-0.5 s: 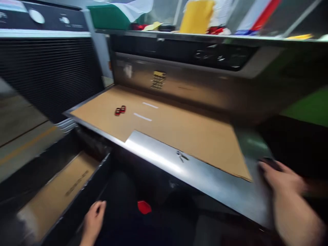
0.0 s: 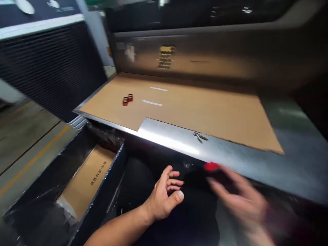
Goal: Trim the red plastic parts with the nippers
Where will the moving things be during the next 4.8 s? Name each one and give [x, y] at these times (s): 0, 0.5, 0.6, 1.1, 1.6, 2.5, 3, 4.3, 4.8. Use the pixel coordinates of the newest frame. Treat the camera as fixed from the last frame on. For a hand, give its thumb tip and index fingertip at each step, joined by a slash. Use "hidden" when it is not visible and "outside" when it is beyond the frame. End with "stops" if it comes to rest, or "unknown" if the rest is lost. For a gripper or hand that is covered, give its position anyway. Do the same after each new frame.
red and black plastic frame: [218, 174] [167, 202] [166, 204] [171, 210] [174, 216] [169, 214] [171, 216] [164, 207] [164, 210]
red and black plastic frame: [212, 169] [157, 204] [157, 206] [156, 207] [155, 210] [153, 213] [154, 216] [151, 212] [151, 211]
left hand: [182, 194]/[174, 168] [172, 189]/[175, 186] [172, 191]/[176, 190] [176, 192]/[174, 193] [175, 215]/[174, 195] [176, 224]/[173, 198] [173, 222]/[176, 197] [172, 225]/[167, 187] [170, 219]/[164, 184]
right hand: [217, 177]/[222, 165] [168, 218]/[176, 181] [167, 220]/[174, 182] [172, 227]/[181, 188] [178, 234]/[187, 194] [187, 207]/[183, 216] [197, 215]/[184, 210] [175, 223]/[175, 219] [181, 223]/[178, 212]

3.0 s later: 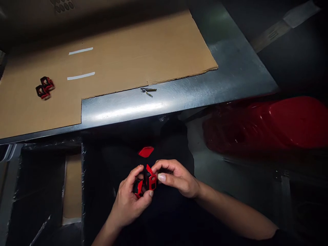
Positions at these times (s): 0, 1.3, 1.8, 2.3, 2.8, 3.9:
red and black plastic frame: [151, 179] [142, 176] [141, 179] [145, 181] [147, 184] [142, 188]
red and black plastic frame: [138, 188] [133, 188] [131, 189] [135, 193] [136, 197] [134, 195]
left hand: [149, 188]/[143, 166] [147, 193]/[132, 164] [146, 187]/[123, 167] [144, 184]/[125, 190] [150, 193]/[127, 189] [146, 192]/[135, 172]
right hand: [157, 176]/[150, 176] [146, 192]/[146, 189] [152, 187]/[146, 181] [147, 193]/[145, 179] [153, 191]/[145, 182] [147, 184]/[143, 183]

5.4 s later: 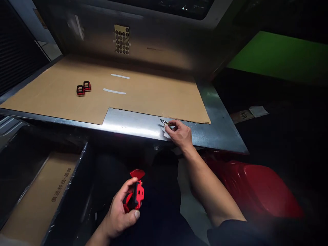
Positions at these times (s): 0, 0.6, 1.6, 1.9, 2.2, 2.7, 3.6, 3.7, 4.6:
red and black plastic frame: [139, 195] [147, 207] [145, 203] [143, 204] [143, 204] [142, 204] [131, 197] [131, 199] [145, 199]
red and black plastic frame: [129, 201] [134, 206] [133, 203] [132, 204] [133, 204] [131, 205] [122, 202] [122, 203] [137, 204]
small metal nippers: [166, 124] [160, 205] [155, 205] [154, 206] [154, 207] [151, 208] [168, 130] [168, 126] [170, 125]
left hand: [137, 214]/[136, 179] [146, 219]/[145, 184] [144, 214]/[144, 182] [142, 214]/[143, 182] [142, 214]/[143, 183] [139, 214]/[144, 182] [134, 217]/[128, 181] [135, 219]/[127, 182] [143, 208]/[139, 185]
right hand: [166, 127]/[168, 124] [163, 212]/[160, 210] [154, 219]/[150, 211] [153, 220]/[149, 211] [152, 219]/[149, 212] [151, 215]/[149, 212] [167, 134]/[168, 134] [167, 129]/[168, 130] [145, 211]/[144, 192]

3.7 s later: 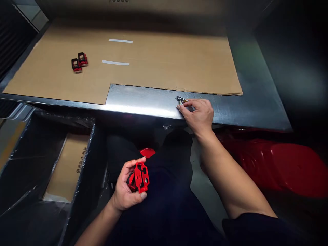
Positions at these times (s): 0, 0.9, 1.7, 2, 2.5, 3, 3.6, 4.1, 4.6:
red and black plastic frame: [142, 177] [156, 177] [157, 180] [156, 182] [144, 177] [142, 175] [68, 146] [103, 145] [88, 142]
red and black plastic frame: [132, 182] [147, 183] [145, 181] [146, 183] [136, 180] [133, 180] hidden hidden [73, 146]
left hand: [146, 195]/[137, 162] [154, 185]/[148, 167] [160, 194]/[147, 158] [154, 193]/[156, 162] [148, 196]/[145, 163] [144, 193]/[136, 159] [70, 135]/[69, 134] [99, 142]/[98, 142] [77, 133]/[78, 134]
right hand: [180, 104]/[182, 106] [156, 190]/[154, 172] [160, 174]/[155, 176] [157, 172]/[157, 179] [156, 176]/[154, 181] [153, 172]/[153, 177] [167, 156]/[169, 157] unknown

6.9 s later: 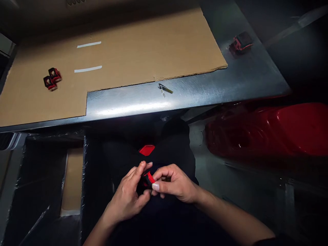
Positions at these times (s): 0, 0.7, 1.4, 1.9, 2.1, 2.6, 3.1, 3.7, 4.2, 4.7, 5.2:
red and black plastic frame: [148, 180] [147, 176] [146, 179] [150, 180] [149, 184] [150, 183] [150, 180] [144, 188] [144, 185] [147, 185] [148, 178]
left hand: [146, 189]/[144, 162] [155, 190]/[140, 158] [151, 186]/[128, 174] [148, 181]/[132, 187] [149, 185]/[133, 185] [155, 197]/[130, 164] [151, 189]/[147, 164] [148, 195]/[136, 175] [147, 195]/[138, 167] [147, 196]/[141, 166] [147, 187]/[133, 162]
right hand: [152, 186]/[151, 187] [151, 189]/[149, 187] [147, 193]/[144, 172] [152, 189]/[146, 179] [153, 186]/[145, 177] [153, 176]/[145, 175] [147, 175]/[147, 174] [150, 188]/[144, 186] [148, 185]/[146, 183] [147, 184]/[147, 182] [147, 183]/[145, 175]

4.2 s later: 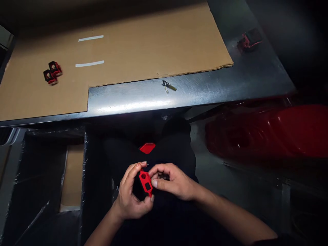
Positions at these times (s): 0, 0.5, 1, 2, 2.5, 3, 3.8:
red and black plastic frame: [146, 182] [149, 182] [150, 175] [140, 178] [146, 180] [143, 186] [149, 188]
small metal nippers: [169, 86] [169, 86] [169, 86] [169, 86] [168, 87] [167, 117] [162, 193]
left hand: [149, 192]/[140, 164] [148, 193]/[144, 163] [148, 185]/[136, 159] [148, 193]/[131, 163] [151, 192]/[138, 162] [152, 199]/[137, 164] [154, 198]/[146, 165]
right hand: [151, 182]/[148, 180] [150, 181]/[149, 179] [149, 180]/[147, 172] [181, 96]/[194, 83] [168, 94]/[176, 86] unknown

